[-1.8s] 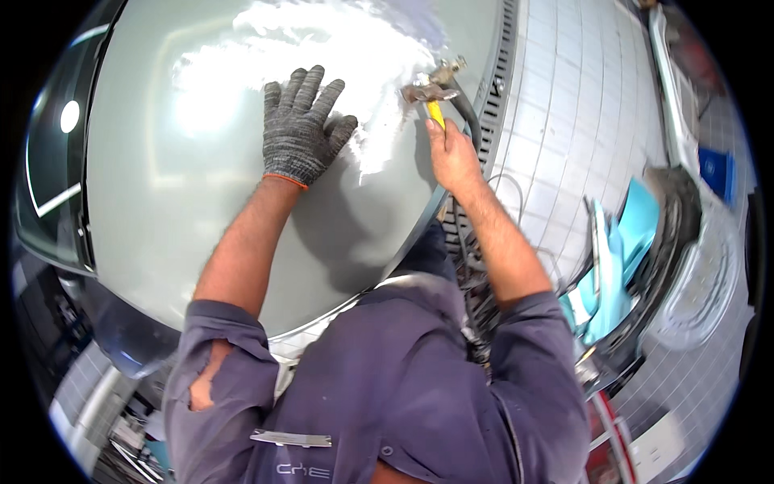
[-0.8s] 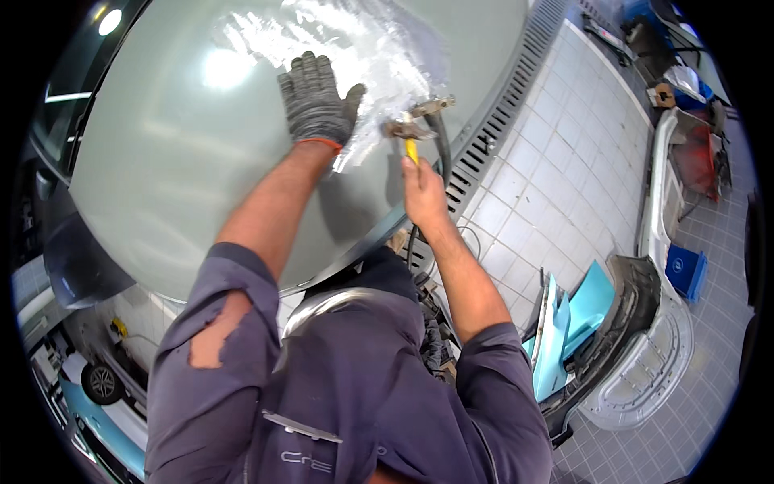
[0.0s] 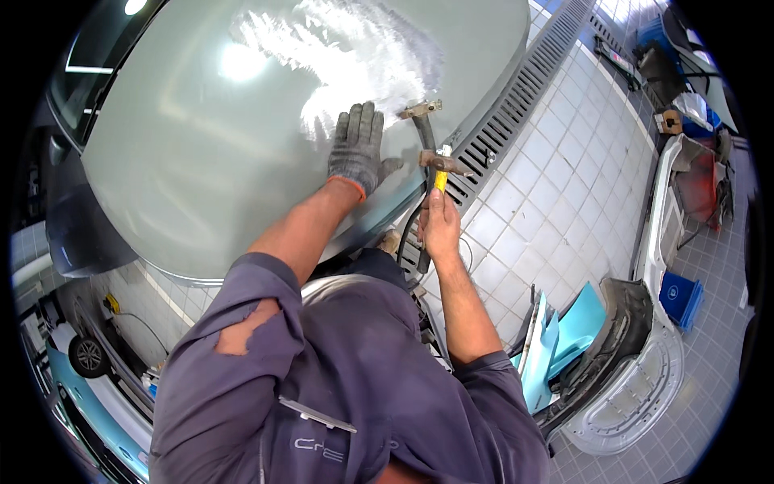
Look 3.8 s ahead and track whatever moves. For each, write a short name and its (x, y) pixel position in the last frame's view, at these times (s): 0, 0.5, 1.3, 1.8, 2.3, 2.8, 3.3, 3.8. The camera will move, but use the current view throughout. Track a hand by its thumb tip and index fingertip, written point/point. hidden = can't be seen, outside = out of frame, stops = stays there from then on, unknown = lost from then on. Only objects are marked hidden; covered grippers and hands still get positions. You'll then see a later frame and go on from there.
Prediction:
yellow-handled body hammer: (440, 180) (429, 146) (410, 126) (410, 121) (237, 194) (216, 176) stops
left hand: (398, 159)/(376, 110) (399, 170)/(396, 122) (373, 104)/(379, 79) (371, 99)/(376, 77) (228, 175)/(246, 163) (218, 154)/(230, 165) (217, 173)/(241, 163) (217, 165)/(242, 159)
right hand: (438, 188)/(425, 207) (423, 158)/(415, 174) (397, 129)/(390, 143) (395, 128)/(388, 143) (328, 121)/(362, 82) (352, 164)/(397, 129) (315, 113)/(379, 96) (319, 93)/(384, 84)

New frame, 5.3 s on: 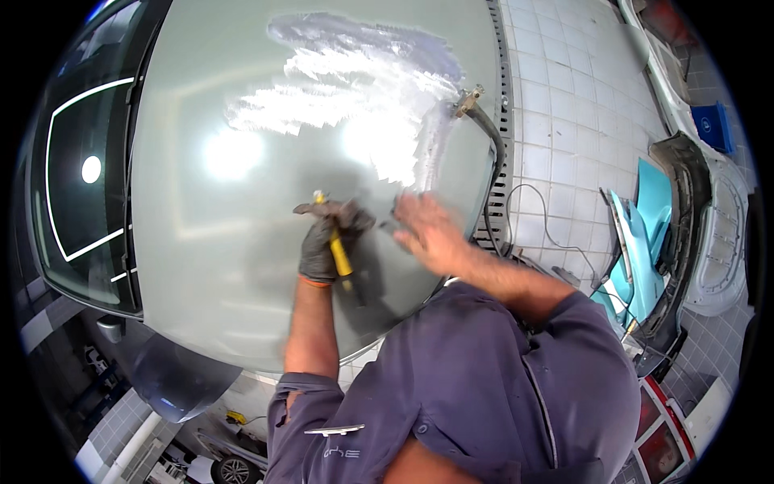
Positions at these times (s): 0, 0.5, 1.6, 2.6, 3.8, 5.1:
yellow-handled body hammer: (336, 248) (449, 158) (441, 149) (451, 143) (439, 105) (495, 166)
left hand: (324, 222)/(342, 212) (390, 151)/(376, 124) (384, 146)/(368, 121) (395, 147)/(377, 122) (394, 149)/(376, 123) (421, 112)/(370, 90)
right hand: (397, 241)/(400, 203) (442, 168)/(451, 169) (438, 151)/(451, 146) (446, 150)/(455, 136) (431, 118)/(449, 116) (491, 178)/(493, 172)

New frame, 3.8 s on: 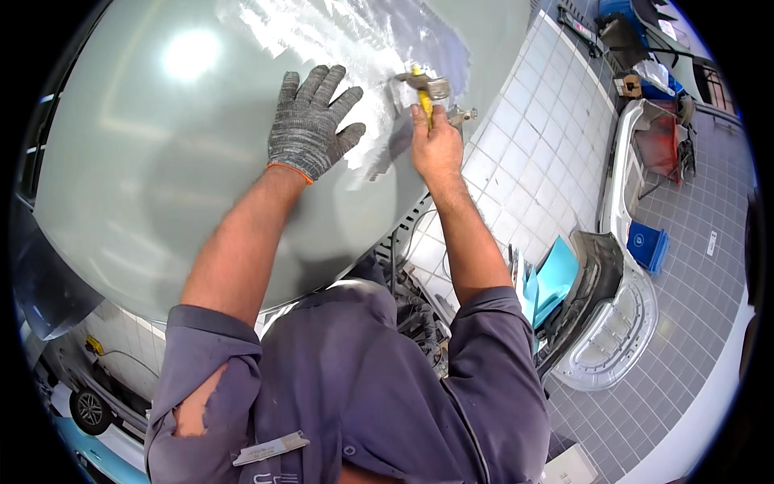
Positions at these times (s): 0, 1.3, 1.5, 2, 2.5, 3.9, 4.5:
yellow-handled body hammer: (426, 104) (448, 188) (471, 231) (468, 262) (466, 270) (426, 426) (446, 433)
dent puller gun with orange slide weight: hidden hidden hidden hidden hidden (451, 412) (442, 394)
left hand: (358, 123)/(356, 88) (403, 101)/(370, 53) (420, 137)/(394, 85) (423, 165)/(410, 117) (431, 174)/(435, 125) (373, 198)/(373, 153) (459, 398)/(460, 389)
right hand: (410, 112)/(425, 119) (437, 197)/(439, 191) (462, 237)/(457, 238) (463, 267)/(456, 271) (458, 275)/(453, 281) (418, 421)/(414, 419) (386, 430)/(376, 424)

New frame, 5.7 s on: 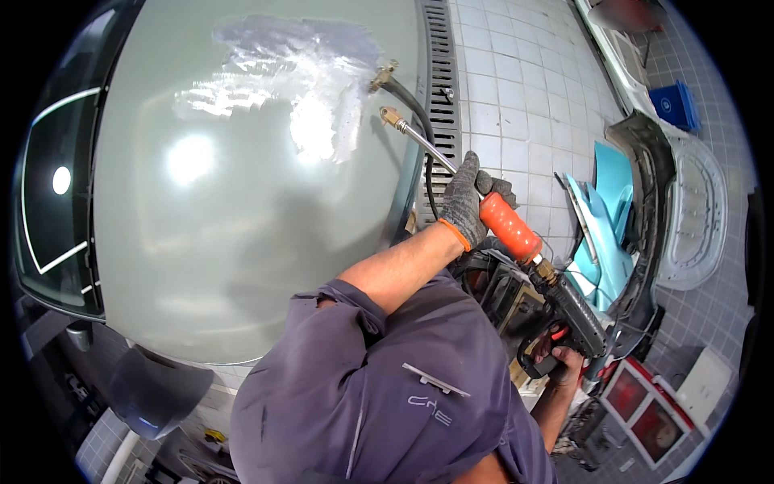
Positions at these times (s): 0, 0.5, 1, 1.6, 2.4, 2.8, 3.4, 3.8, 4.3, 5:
dent puller gun with orange slide weight: (510, 227) (503, 201) (500, 202) (500, 206) (473, 207) (508, 215) (487, 201) (489, 208) (473, 214) (479, 201)
left hand: (471, 155)/(482, 186) (461, 137)/(468, 162) (457, 134)/(465, 161) (464, 144)/(469, 166) (401, 114)/(411, 147) (446, 129)/(448, 151) (429, 123)/(437, 142) (463, 148)/(469, 156) (416, 124)/(419, 150) (424, 119)/(423, 144)
right hand: (555, 353)/(554, 328) (568, 341)/(560, 317) (572, 350)/(560, 327) (570, 343)/(556, 321) (539, 366)/(550, 327) (569, 359)/(557, 338) (558, 354)/(553, 331) (553, 352)/(546, 330) (533, 366)/(534, 344) (537, 352)/(533, 330)

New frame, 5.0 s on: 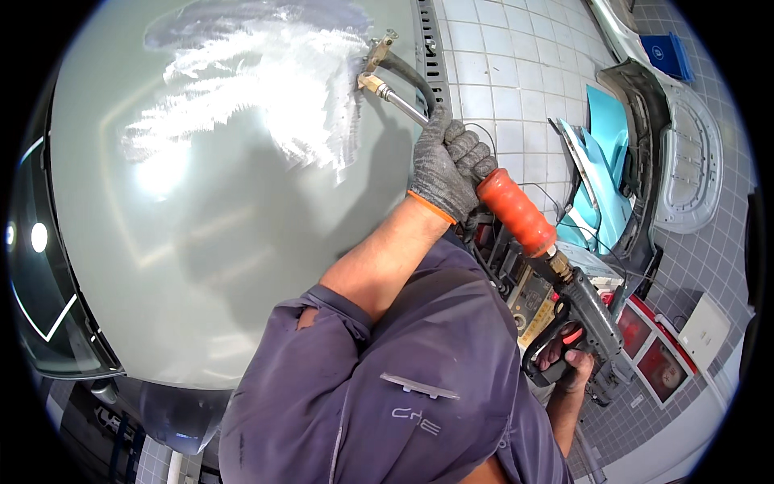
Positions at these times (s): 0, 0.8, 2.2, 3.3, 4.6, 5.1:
dent puller gun with orange slide weight: (518, 213) (506, 222) (501, 214) (597, 334) (577, 324) (577, 324)
left hand: (440, 107)/(445, 143) (439, 112)/(442, 145) (412, 116)/(442, 143) (635, 312)/(629, 304) (235, 232)/(207, 220) (227, 224)/(198, 215)
right hand: (571, 353)/(565, 327) (556, 369)/(550, 341) (562, 341)/(545, 324) (551, 387)/(547, 375) (487, 259)/(506, 228) (286, 126)/(294, 59)

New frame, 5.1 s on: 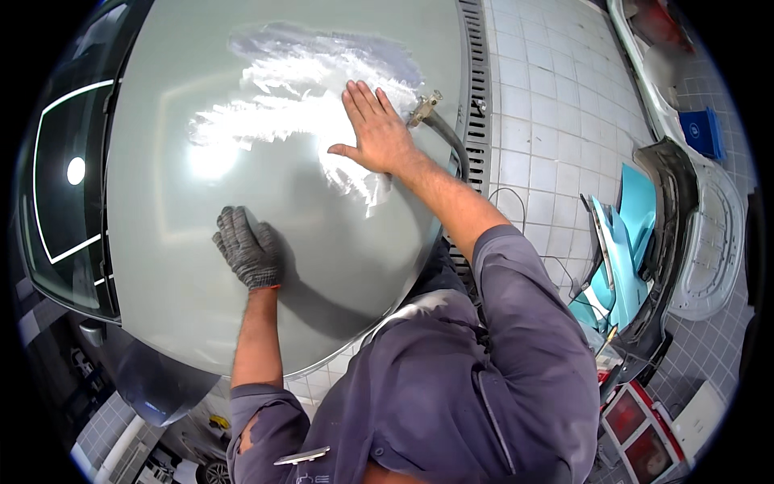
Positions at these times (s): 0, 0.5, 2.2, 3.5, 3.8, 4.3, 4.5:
yellow-handled body hammer: hidden hidden hidden (425, 69) (409, 74) stops
left hand: (261, 225)/(238, 209) (262, 231)/(238, 217) (306, 236)/(296, 214) (390, 119)/(348, 80) (374, 104)/(337, 76) unknown
right hand: (332, 154)/(350, 98) (347, 172)/(383, 120) (561, 390)/(565, 393) (429, 87)/(429, 79) (425, 91)/(424, 79) (419, 84)/(426, 77) (418, 82)/(426, 77)

